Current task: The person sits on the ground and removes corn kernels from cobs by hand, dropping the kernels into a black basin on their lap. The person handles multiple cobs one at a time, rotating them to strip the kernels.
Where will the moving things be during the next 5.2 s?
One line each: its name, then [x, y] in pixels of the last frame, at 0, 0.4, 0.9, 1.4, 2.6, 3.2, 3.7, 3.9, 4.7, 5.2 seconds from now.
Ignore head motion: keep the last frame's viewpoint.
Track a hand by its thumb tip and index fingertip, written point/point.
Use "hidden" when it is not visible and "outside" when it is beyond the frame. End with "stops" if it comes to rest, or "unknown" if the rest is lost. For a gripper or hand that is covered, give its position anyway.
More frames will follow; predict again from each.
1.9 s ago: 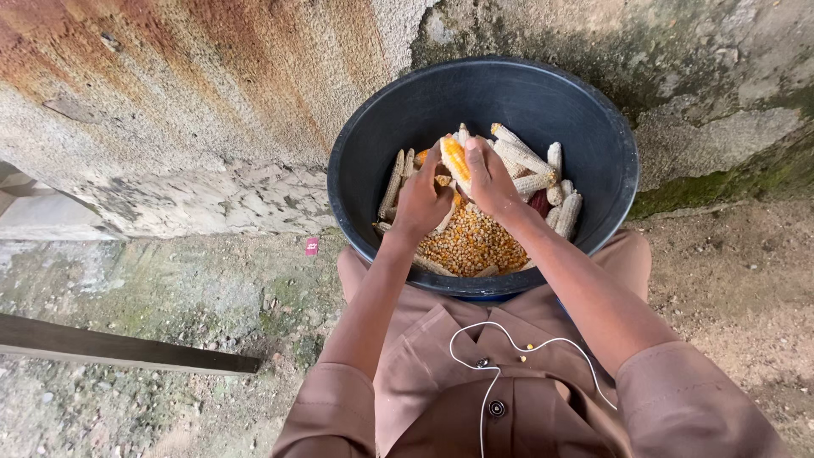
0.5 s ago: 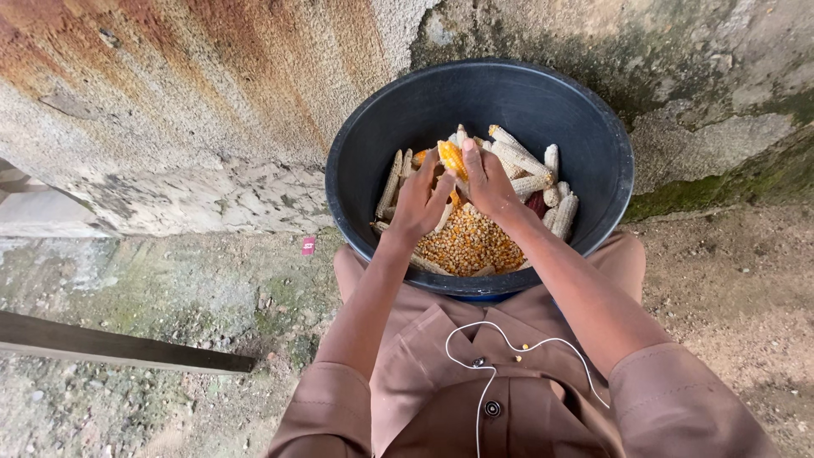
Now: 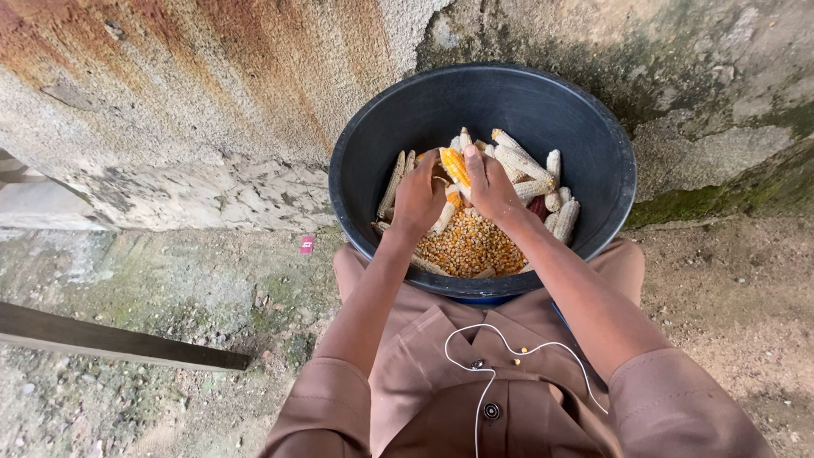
right hand: [472, 148]/[456, 172] [471, 151]/[456, 175] [473, 149]/[457, 176] [471, 148]/[452, 167] [467, 154]/[452, 174] [466, 155]/[452, 169] [465, 157]/[455, 170] [456, 161]/[459, 178] [463, 158]/[458, 169] [466, 159]/[459, 171]

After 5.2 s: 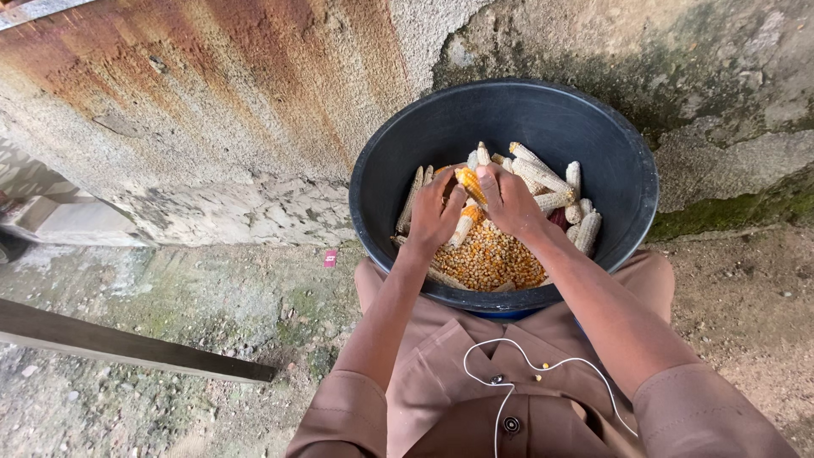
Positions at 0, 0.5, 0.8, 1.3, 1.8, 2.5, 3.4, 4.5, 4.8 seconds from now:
left hand: [459, 186]/[465, 166] [450, 188]/[458, 166] [457, 185]/[464, 165] [455, 191]/[462, 168] [452, 187]/[463, 164] [452, 183]/[460, 168] [459, 196]/[470, 174] [455, 197]/[455, 190] [477, 194]/[455, 164]

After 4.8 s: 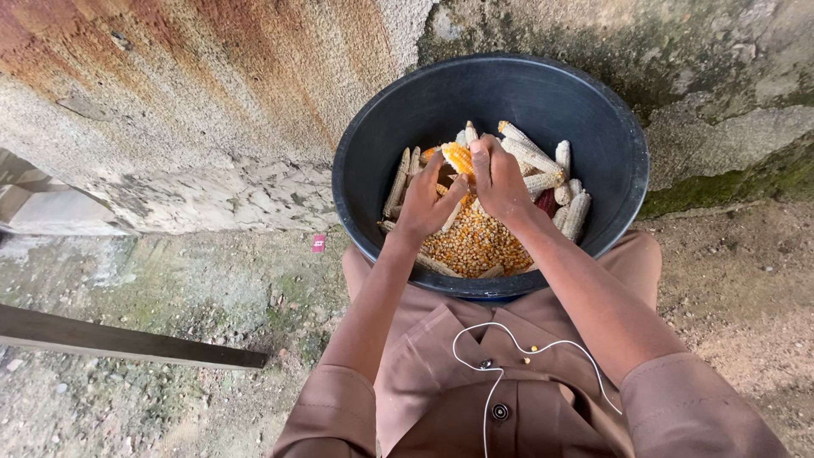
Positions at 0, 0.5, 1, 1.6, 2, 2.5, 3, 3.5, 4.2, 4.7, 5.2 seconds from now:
left hand: [467, 175]/[444, 144] [444, 172]/[443, 162] [451, 179]/[445, 154] [462, 175]/[448, 136] [448, 176]/[446, 145] [463, 179]/[450, 139] [461, 181]/[454, 141] [456, 181]/[451, 135] [468, 184]/[452, 146] [465, 178]/[454, 148] [453, 175]/[444, 140]
right hand: [477, 147]/[470, 162] [474, 144]/[469, 163] [474, 145]/[468, 162] [487, 132]/[473, 150] [481, 138]/[466, 159] [478, 134]/[464, 154] [477, 138]/[467, 159] [476, 140]/[465, 160] [475, 143]/[468, 159] [479, 141]/[472, 158] [478, 136]/[472, 155]

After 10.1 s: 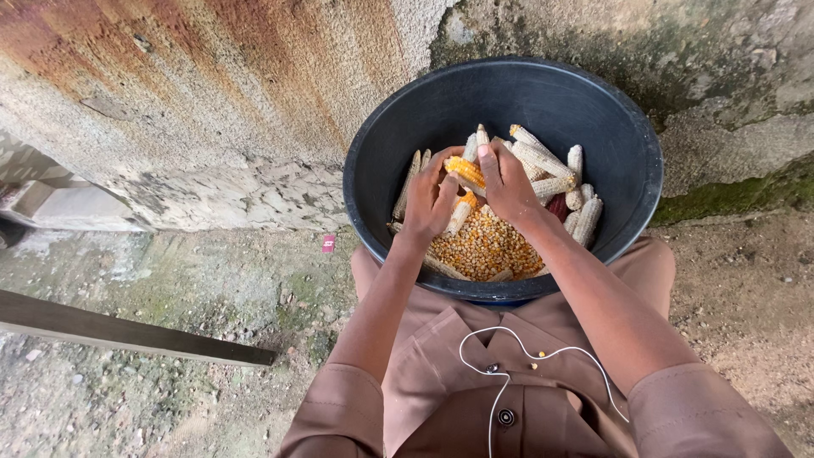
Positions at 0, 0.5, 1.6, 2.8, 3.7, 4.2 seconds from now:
left hand: [451, 177]/[464, 154] [444, 176]/[464, 154] [473, 185]/[436, 129] [454, 159]/[447, 143] [458, 166]/[464, 140] [465, 167]/[466, 150]
right hand: [484, 148]/[474, 166] [483, 150]/[474, 166] [481, 147]/[475, 157] [508, 131]/[475, 157] [453, 184]/[457, 154] [460, 190]/[462, 172]

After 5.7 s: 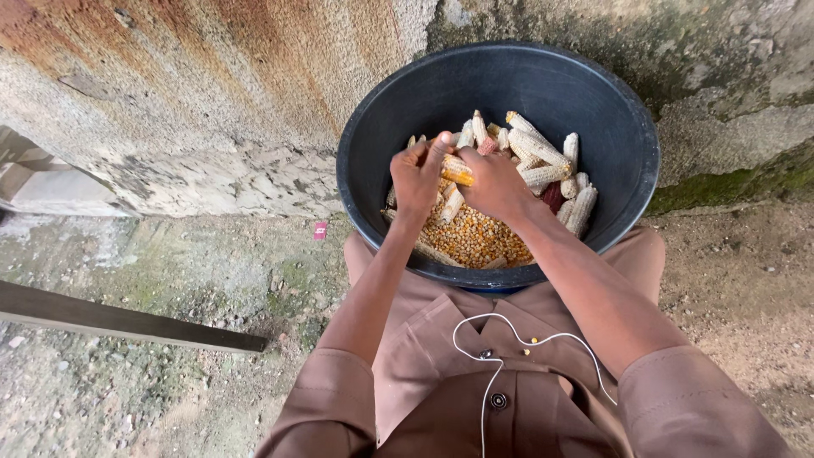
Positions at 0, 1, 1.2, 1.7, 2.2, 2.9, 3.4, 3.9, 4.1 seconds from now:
left hand: [446, 140]/[451, 144] [450, 147]/[452, 141] [436, 136]/[452, 134] [453, 146]/[456, 146] [466, 156]/[459, 143] [463, 159]/[463, 144] [467, 150]/[459, 155] [463, 149]/[455, 159] [455, 151]/[465, 145]
right hand: [462, 184]/[455, 155] [457, 181]/[455, 164] [453, 180]/[456, 167] [457, 185]/[454, 168] [461, 185]/[457, 167] [462, 184]/[462, 169] [454, 189]/[454, 167] [457, 190]/[459, 177] [463, 184]/[465, 174]

